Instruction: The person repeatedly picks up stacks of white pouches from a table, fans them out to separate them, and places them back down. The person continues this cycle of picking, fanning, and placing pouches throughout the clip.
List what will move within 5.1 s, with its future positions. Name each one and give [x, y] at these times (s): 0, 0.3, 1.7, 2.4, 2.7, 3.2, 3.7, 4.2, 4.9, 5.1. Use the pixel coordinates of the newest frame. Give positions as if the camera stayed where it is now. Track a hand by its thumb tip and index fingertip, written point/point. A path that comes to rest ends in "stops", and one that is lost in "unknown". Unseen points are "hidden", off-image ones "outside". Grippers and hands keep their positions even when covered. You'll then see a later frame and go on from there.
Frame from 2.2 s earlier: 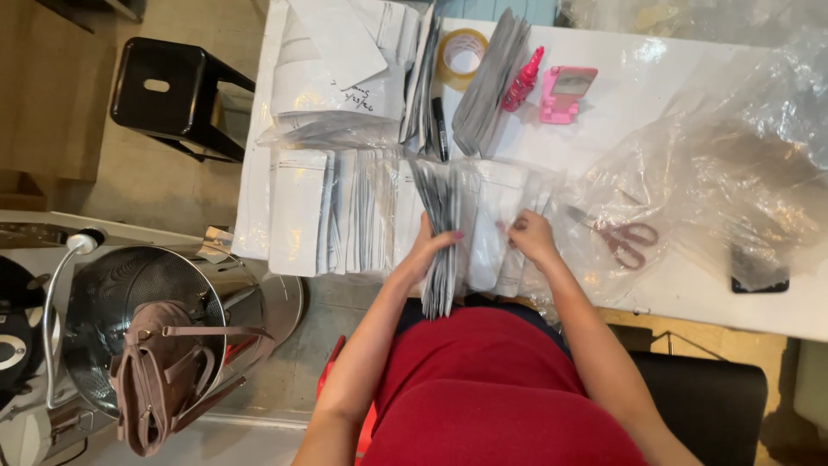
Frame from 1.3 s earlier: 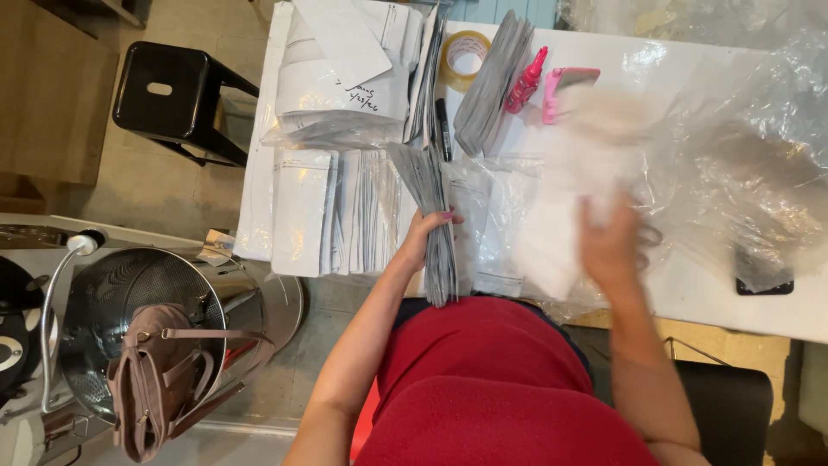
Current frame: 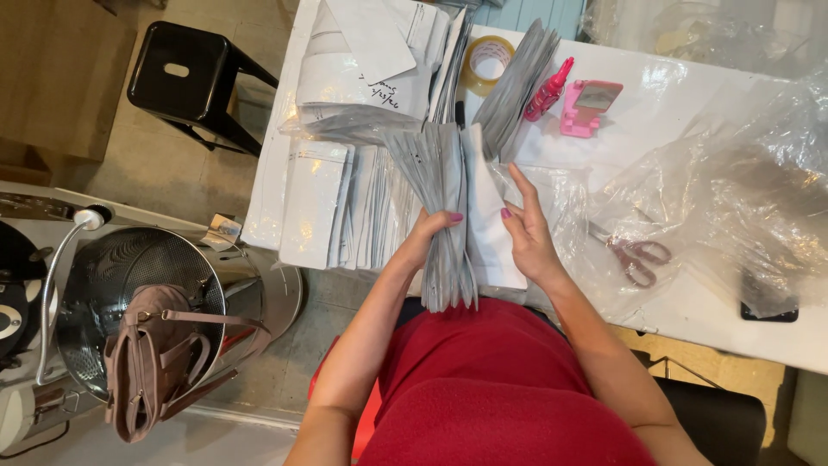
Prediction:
left hand: [465, 211]/[457, 192] [475, 213]/[463, 186] [473, 218]/[468, 196] [473, 216]/[467, 193] [473, 218]/[465, 192] [474, 216]/[467, 188] [475, 215]/[468, 188] [480, 211]/[471, 179] [483, 204]/[471, 168] [484, 205]/[475, 168]
right hand: [510, 208]/[507, 171] [477, 231]/[478, 198] [477, 234]/[470, 216] [471, 237]/[471, 212] [481, 234]/[470, 220] [498, 226]/[484, 207] [486, 234]/[477, 229] [463, 248]/[469, 223] [478, 237]/[475, 214] [474, 237]/[472, 217]

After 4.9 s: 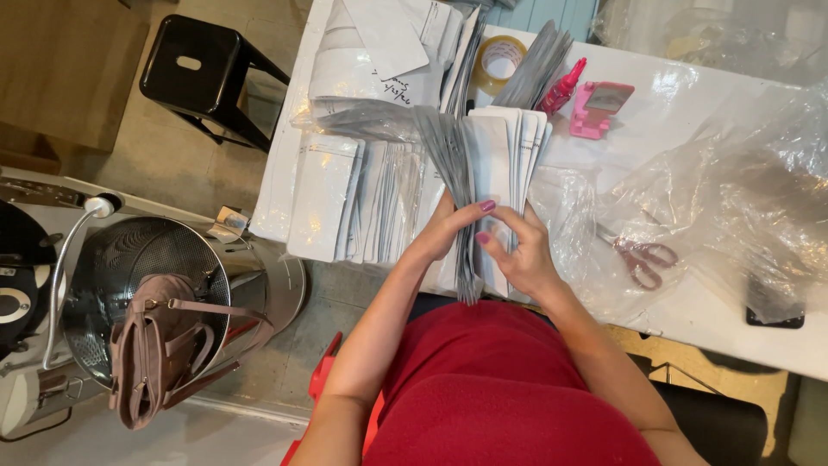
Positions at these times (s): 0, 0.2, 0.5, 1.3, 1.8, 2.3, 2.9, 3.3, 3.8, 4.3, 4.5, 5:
fanned stack of white pouches: [459, 202] [457, 201] [454, 197] [460, 198] [459, 200] [467, 215] [441, 214] [436, 224] [430, 232] [436, 236] [450, 235] [445, 235]
bundle of white pouches: hidden hidden hidden hidden hidden [519, 211] [645, 107] [583, 97] [574, 112] stops
left hand: [490, 203]/[478, 168] [491, 204]/[482, 168] [489, 199]/[477, 163] [491, 203]/[485, 170] [490, 203]/[484, 171] [499, 214]/[481, 183] [455, 194]/[466, 186] [450, 208]/[460, 196] [443, 219]/[451, 205] [452, 218]/[462, 214] [470, 228]/[472, 222] [468, 231]/[451, 221]
right hand: [484, 236]/[482, 214] [480, 236]/[479, 216] [508, 217]/[502, 192] [481, 228]/[484, 209] [497, 222]/[491, 212] [503, 212]/[517, 205] [639, 105]/[657, 95] [587, 93]/[607, 79] [558, 113]/[591, 83] [635, 166]/[648, 157] [591, 245]/[584, 240] [515, 230]/[544, 224]

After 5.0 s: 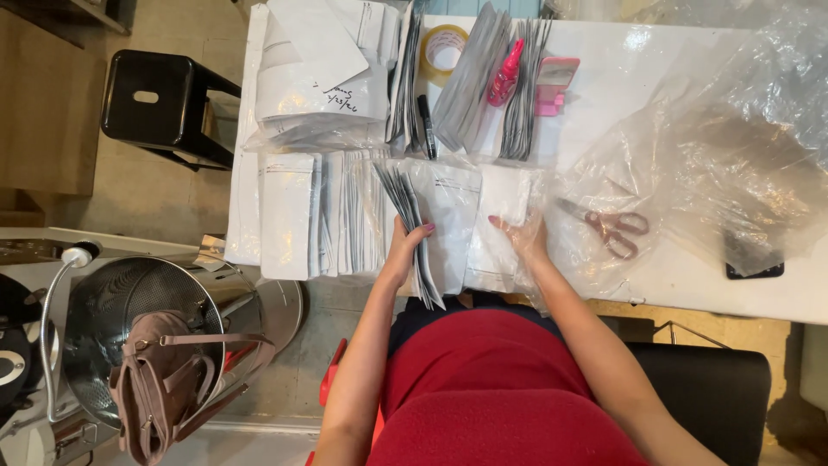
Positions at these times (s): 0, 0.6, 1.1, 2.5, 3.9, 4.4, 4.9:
fanned stack of white pouches: [413, 233] [410, 231] [421, 239] [377, 228] [400, 228] [412, 228] [432, 229]
bundle of white pouches: [450, 225] [450, 225] [450, 225] [429, 232] [444, 229] [630, 216] [559, 214]
small stack of white pouches: [501, 227] [638, 209] hidden hidden hidden hidden hidden
left hand: [434, 225]/[419, 218] [428, 224]/[417, 211] [431, 228]/[440, 228] [393, 221]/[390, 213] [421, 223]/[394, 209] [439, 228]/[390, 208] [460, 222]/[436, 202]
right hand: [486, 216]/[515, 205] [637, 218]/[663, 207] [437, 272]/[428, 232] [449, 214]/[457, 187] [455, 221]/[478, 220] [628, 218]/[627, 205] [544, 231]/[553, 198]

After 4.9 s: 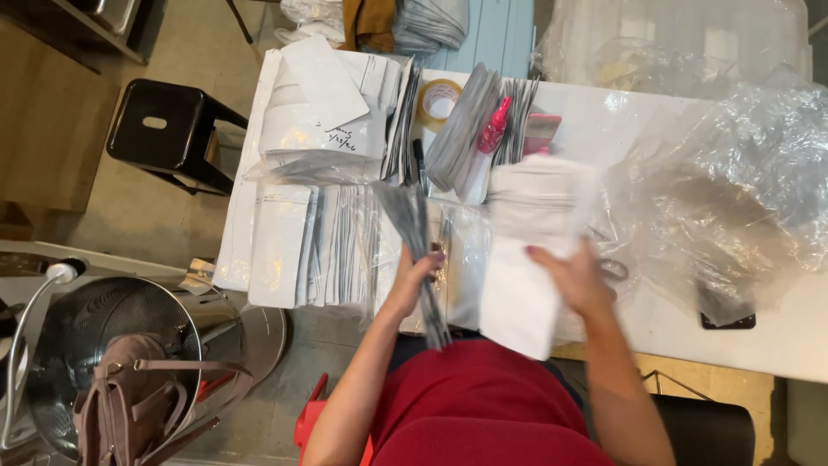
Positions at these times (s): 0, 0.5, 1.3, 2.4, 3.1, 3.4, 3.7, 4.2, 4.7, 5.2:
fanned stack of white pouches: [419, 261] [441, 265] [430, 254] [397, 255] [387, 258] stops
left hand: [446, 257]/[424, 236] [462, 261]/[449, 240] [449, 255]/[438, 233] [418, 256]/[408, 229] [406, 258]/[400, 239] [415, 260]/[409, 241] stops
right hand: [525, 269]/[535, 239] [435, 294]/[454, 220] [458, 268]/[452, 241] [413, 282]/[415, 249] [443, 263]/[425, 232] [425, 268]/[427, 231] [418, 277]/[411, 261] [419, 279]/[417, 246] [435, 273]/[414, 250] [418, 278]/[419, 250]

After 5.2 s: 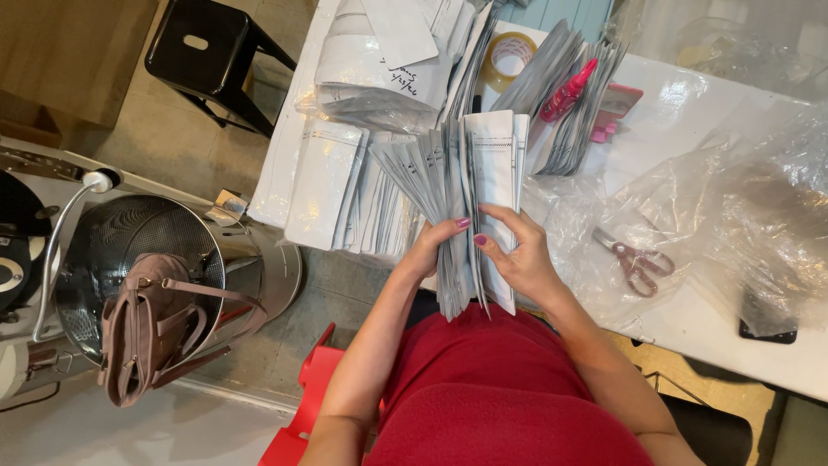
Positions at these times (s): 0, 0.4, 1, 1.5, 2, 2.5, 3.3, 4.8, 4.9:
left hand: [472, 215]/[465, 194] [464, 222]/[459, 205] [472, 215]/[466, 194] [474, 221]/[466, 197] [472, 220]/[466, 199] [480, 227]/[470, 198] [484, 238]/[474, 200] [479, 228]/[474, 202] [480, 228]/[475, 202]
right hand: [476, 236]/[481, 208] [499, 222]/[491, 193] [501, 224]/[488, 198] [478, 238]/[472, 226] [468, 245]/[466, 222] [487, 223]/[473, 219] [500, 215]/[511, 174] [482, 231]/[480, 220] [489, 226]/[484, 225]

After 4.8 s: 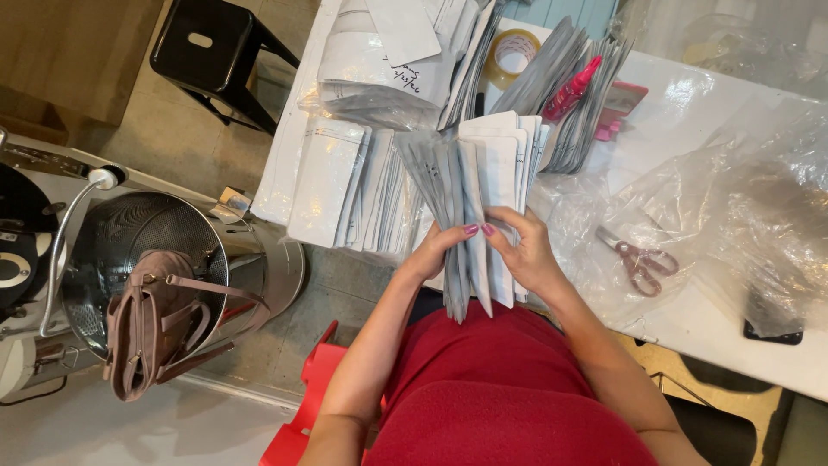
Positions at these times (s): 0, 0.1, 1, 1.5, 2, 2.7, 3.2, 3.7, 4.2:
fanned stack of white pouches: [449, 223] [451, 222] [441, 213] [440, 233] [442, 232] [437, 234] [435, 236] [431, 231] [424, 217]
bundle of white pouches: hidden hidden [712, 124] [640, 129] [648, 125] [649, 127] stops
left hand: [480, 226]/[476, 200] [481, 226]/[476, 200] [463, 207]/[475, 198] [454, 224]/[462, 213] [457, 223]/[464, 212] [451, 223]/[459, 212] [450, 223]/[456, 213] [457, 223]/[442, 212] [455, 208]/[419, 190]
right hand: [483, 229]/[481, 218] [490, 224]/[485, 223] [680, 149]/[805, 126] [623, 139]/[661, 107] [607, 129]/[669, 112] [672, 114]/[683, 127] [670, 118]/[687, 120] [575, 253]/[563, 249] [467, 212]/[494, 198]

